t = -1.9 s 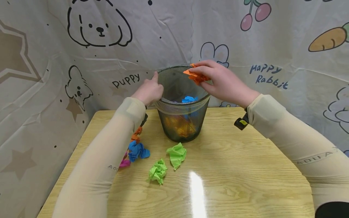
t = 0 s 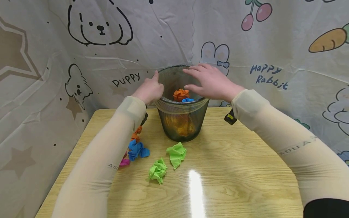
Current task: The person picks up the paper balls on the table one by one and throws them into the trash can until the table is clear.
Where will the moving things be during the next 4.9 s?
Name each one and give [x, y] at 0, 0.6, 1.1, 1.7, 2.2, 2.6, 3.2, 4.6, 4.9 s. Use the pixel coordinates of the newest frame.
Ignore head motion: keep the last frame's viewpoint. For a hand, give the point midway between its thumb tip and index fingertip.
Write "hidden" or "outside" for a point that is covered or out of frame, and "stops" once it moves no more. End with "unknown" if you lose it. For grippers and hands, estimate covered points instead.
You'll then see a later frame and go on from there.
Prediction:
right hand: [181, 80] [179, 91] [175, 111] [171, 149] [167, 156] [163, 156] [165, 158] [170, 163] [173, 160]

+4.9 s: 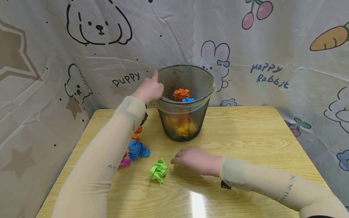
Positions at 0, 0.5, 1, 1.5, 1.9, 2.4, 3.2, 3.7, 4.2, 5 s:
flattened green paper ball: hidden hidden hidden [210, 92] [207, 77] [197, 73] [190, 80] [173, 120] stops
right hand: [174, 160] [180, 147] [187, 128] [197, 92] [195, 78] [185, 73] [179, 79] [180, 80] [182, 84] [174, 127]

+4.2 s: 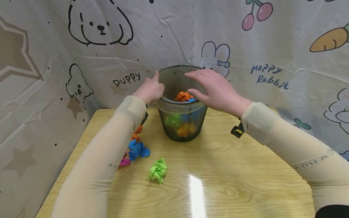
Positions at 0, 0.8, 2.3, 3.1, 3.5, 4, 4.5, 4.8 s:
green paper ball: [158, 171] [158, 171] [153, 174] [155, 175] [159, 176] [169, 172] [184, 164] [192, 148]
right hand: [183, 85] [174, 127] [149, 177] [150, 176] [159, 176] [168, 166] [180, 157] [187, 149]

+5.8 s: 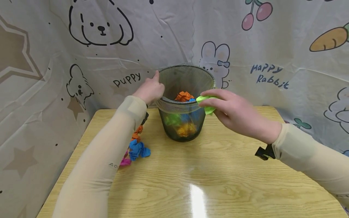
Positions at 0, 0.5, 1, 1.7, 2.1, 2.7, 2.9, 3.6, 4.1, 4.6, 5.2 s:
green paper ball: [206, 104] [208, 84] [203, 76] [191, 79] [191, 88] [191, 120] stops
left hand: [155, 77] [155, 77] [155, 77] [155, 77] [155, 77] [155, 77] [156, 77] [161, 78] [163, 77] [161, 70] [138, 92]
right hand: [202, 107] [203, 88] [195, 76] [184, 78] [181, 81] [195, 65] [201, 64] [209, 74] [211, 76] [211, 76] unknown

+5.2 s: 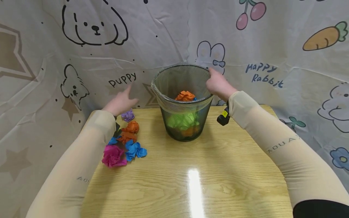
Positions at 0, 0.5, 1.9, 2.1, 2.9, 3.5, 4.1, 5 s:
small orange paper ball: [133, 127] [133, 127] [139, 127] [139, 126] [131, 115] [132, 89] [150, 66] [177, 81]
left hand: [133, 92] [135, 116] [140, 127] [140, 125] [131, 114] [133, 88] [151, 67] [177, 80]

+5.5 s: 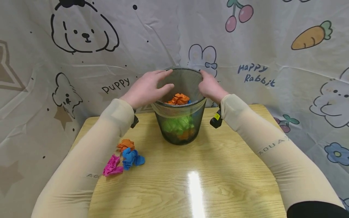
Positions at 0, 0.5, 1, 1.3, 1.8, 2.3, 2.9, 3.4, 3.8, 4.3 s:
purple paper ball: [123, 121] [123, 121] [123, 121] [123, 121] [123, 121] [125, 120] [126, 121] [127, 121] [131, 122] [136, 126]
left hand: [169, 79] [142, 77] [128, 93] [124, 106] [124, 117] [128, 122] [127, 122] [129, 122] [130, 123] [135, 127]

